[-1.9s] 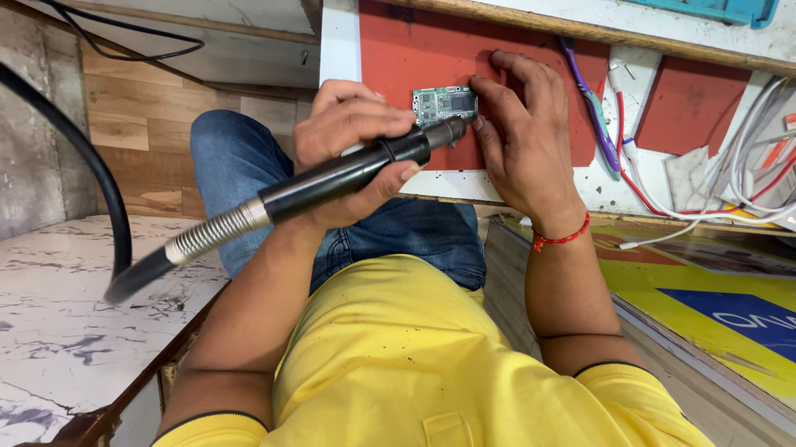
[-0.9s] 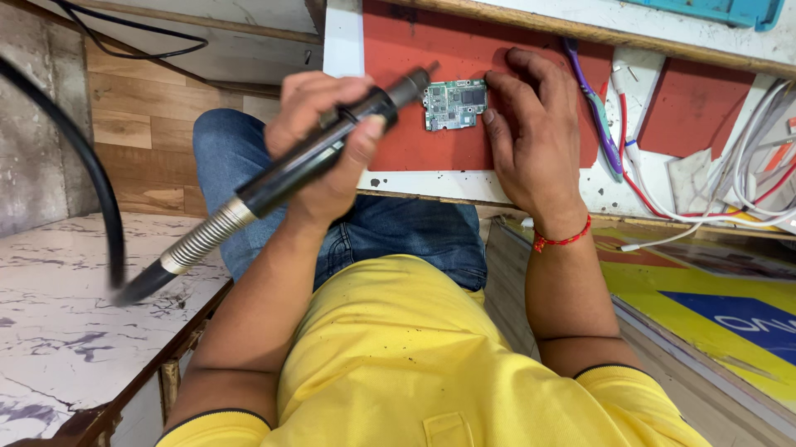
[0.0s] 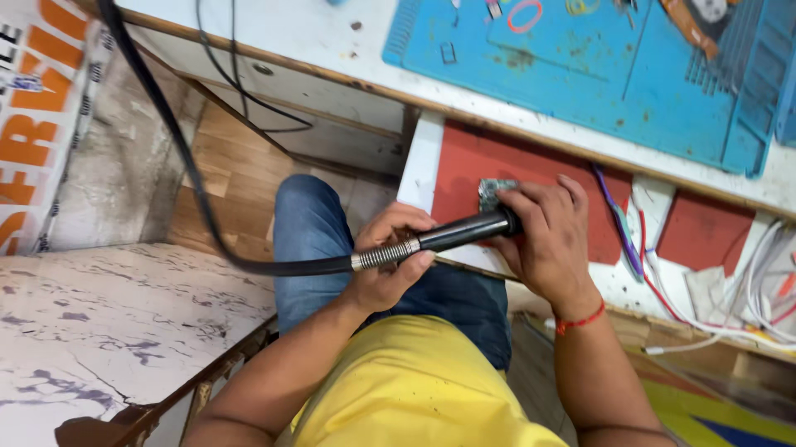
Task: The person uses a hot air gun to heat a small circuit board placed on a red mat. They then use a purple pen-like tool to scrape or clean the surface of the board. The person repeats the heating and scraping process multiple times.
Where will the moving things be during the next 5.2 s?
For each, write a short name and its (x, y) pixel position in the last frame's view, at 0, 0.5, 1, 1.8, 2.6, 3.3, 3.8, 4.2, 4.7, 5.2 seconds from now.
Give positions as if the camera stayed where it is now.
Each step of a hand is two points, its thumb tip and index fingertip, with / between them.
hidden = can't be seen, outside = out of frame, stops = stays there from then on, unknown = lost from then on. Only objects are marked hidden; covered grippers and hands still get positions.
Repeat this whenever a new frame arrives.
black hot air gun: (458, 232) outside hidden hidden hidden hidden hidden hidden outside outside
small green circuit board: (495, 192) (495, 192) (495, 192) (512, 194) (515, 193) (517, 192) (512, 193) (509, 194) (507, 211) (510, 225)
purple and teal toothbrush: (618, 221) (603, 206) (595, 210) (537, 221) (516, 211) (513, 211) (509, 214) (542, 191) (535, 206) (541, 219)
left hand: (423, 251)/(421, 217) outside unknown
right hand: (480, 236)/(502, 191) (584, 225)/(609, 203) (597, 227)/(605, 211) (551, 238)/(542, 213) (544, 243)/(529, 201) (537, 239)/(521, 206) (527, 246)/(515, 214) (543, 248)/(528, 207) (548, 252)/(533, 214) (548, 263)/(537, 228)

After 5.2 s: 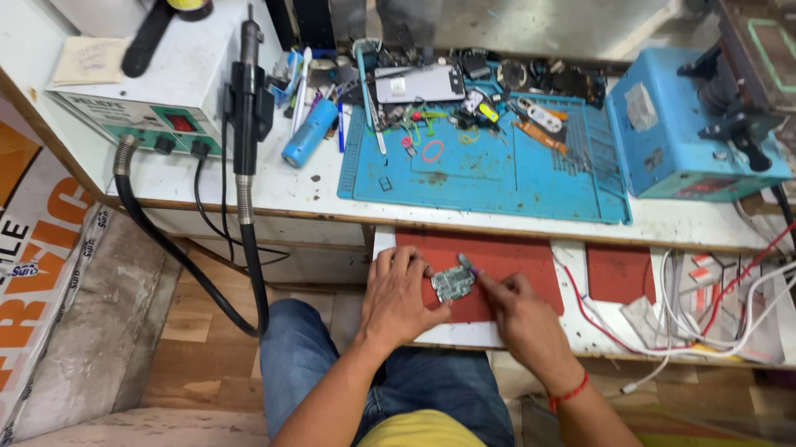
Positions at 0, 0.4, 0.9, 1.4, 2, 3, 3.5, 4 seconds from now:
small green circuit board: (453, 283) (452, 274) (444, 274) (444, 274) (444, 274) (442, 264) stops
purple and teal toothbrush: (476, 273) (458, 288) (515, 260) (515, 265) (501, 257) stops
left hand: (444, 304)/(425, 273) (443, 300)/(425, 269) (382, 186)/(356, 126) unknown
right hand: (491, 307)/(476, 281) (480, 309)/(465, 284) (523, 274)/(518, 256) (514, 272)/(521, 251) (408, 317)/(403, 301) unknown

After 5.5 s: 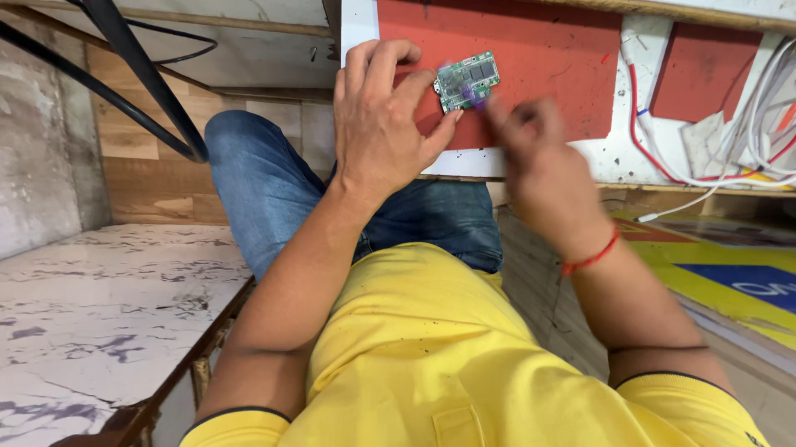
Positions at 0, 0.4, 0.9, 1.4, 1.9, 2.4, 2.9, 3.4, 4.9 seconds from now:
purple and teal toothbrush: (480, 104) (470, 113) (507, 61) (494, 82) (469, 115) (474, 110) (472, 102) (494, 76) (475, 120)
left hand: (450, 115)/(429, 76) (452, 115)/(427, 72) (454, 115)/(430, 77) (454, 114)/(432, 73) (454, 116)/(432, 73) (452, 116)/(431, 73) (447, 118)/(425, 72) (449, 119)/(428, 69) (460, 114)/(441, 65)
right hand: (515, 139)/(496, 88) (518, 149)/(489, 101) (516, 134)/(495, 80) (513, 143)/(484, 98) (520, 151)/(490, 104) (520, 145)/(491, 102) (510, 140)/(482, 95) (514, 123)/(492, 78) (522, 143)/(491, 94)

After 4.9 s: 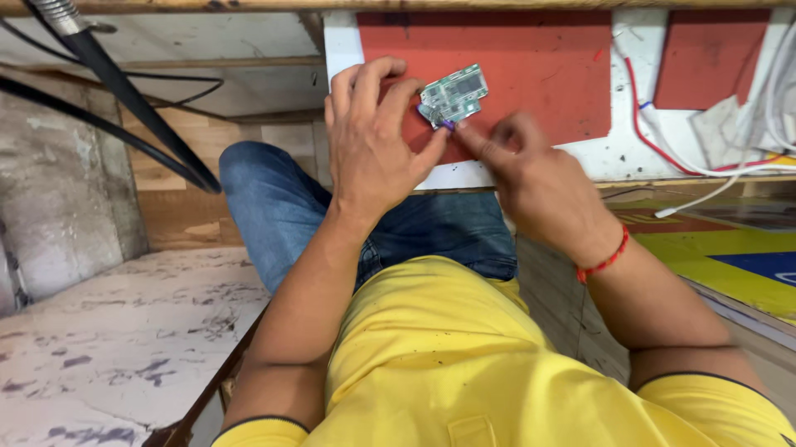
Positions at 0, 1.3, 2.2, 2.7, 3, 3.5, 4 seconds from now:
small green circuit board: (453, 96) (453, 76) (452, 85) (447, 92) (445, 98) (446, 95) (448, 102)
purple and teal toothbrush: (454, 127) (490, 66) (463, 103) (476, 68) (472, 81) (468, 85) (464, 112)
left hand: (442, 122)/(417, 77) (440, 120)/(417, 82) (439, 127)/(408, 91) stops
right hand: (509, 142)/(470, 99) (517, 126)/(488, 82) (503, 135)/(467, 96) (507, 125)/(475, 84) (504, 137)/(469, 96) (502, 135)/(469, 95) (501, 141)/(470, 103)

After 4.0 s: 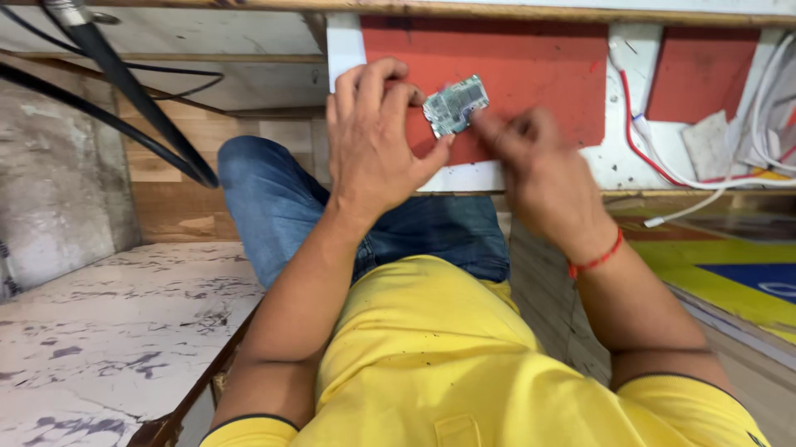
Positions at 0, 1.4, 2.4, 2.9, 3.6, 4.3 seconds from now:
purple and teal toothbrush: (470, 115) (478, 80) (458, 124) (483, 94) (468, 107) (467, 105)
right hand: (505, 146)/(476, 107) (512, 145)/(475, 102) (513, 146)/(478, 105) (515, 140)/(490, 93) (503, 145)/(472, 103) (508, 135)/(475, 93)

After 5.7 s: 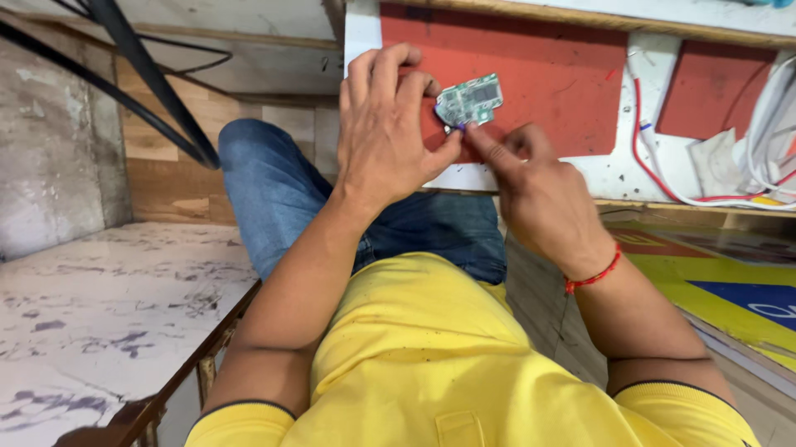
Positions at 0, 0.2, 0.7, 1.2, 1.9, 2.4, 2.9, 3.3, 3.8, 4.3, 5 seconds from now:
small green circuit board: (469, 101) (463, 106) (464, 100) (465, 98) (461, 89) (461, 90) (464, 86) (446, 138) (452, 112) (449, 115) (452, 109)
purple and teal toothbrush: (465, 127) (466, 120) (463, 120) (463, 114) (454, 113) (464, 112) (468, 101) (481, 117) (490, 90) (479, 100) (487, 104)
left hand: (451, 134)/(424, 95) (449, 135)/(424, 94) (446, 134)/(420, 96) (446, 133)/(419, 103) (446, 124)/(423, 78) (442, 131)/(423, 84) (445, 132)/(422, 87) (445, 151)/(417, 108) (441, 147)/(414, 107) (439, 146)/(413, 105) (442, 138)/(415, 101)
right hand: (512, 152)/(483, 113) (505, 148)/(478, 106) (510, 147)/(478, 109) (513, 143)/(481, 105) (514, 151)/(477, 106) (506, 142)/(481, 101) (503, 140)/(481, 102) (498, 142)/(476, 101) (516, 149)/(487, 103) (505, 146)/(480, 110) (521, 154)/(493, 106)

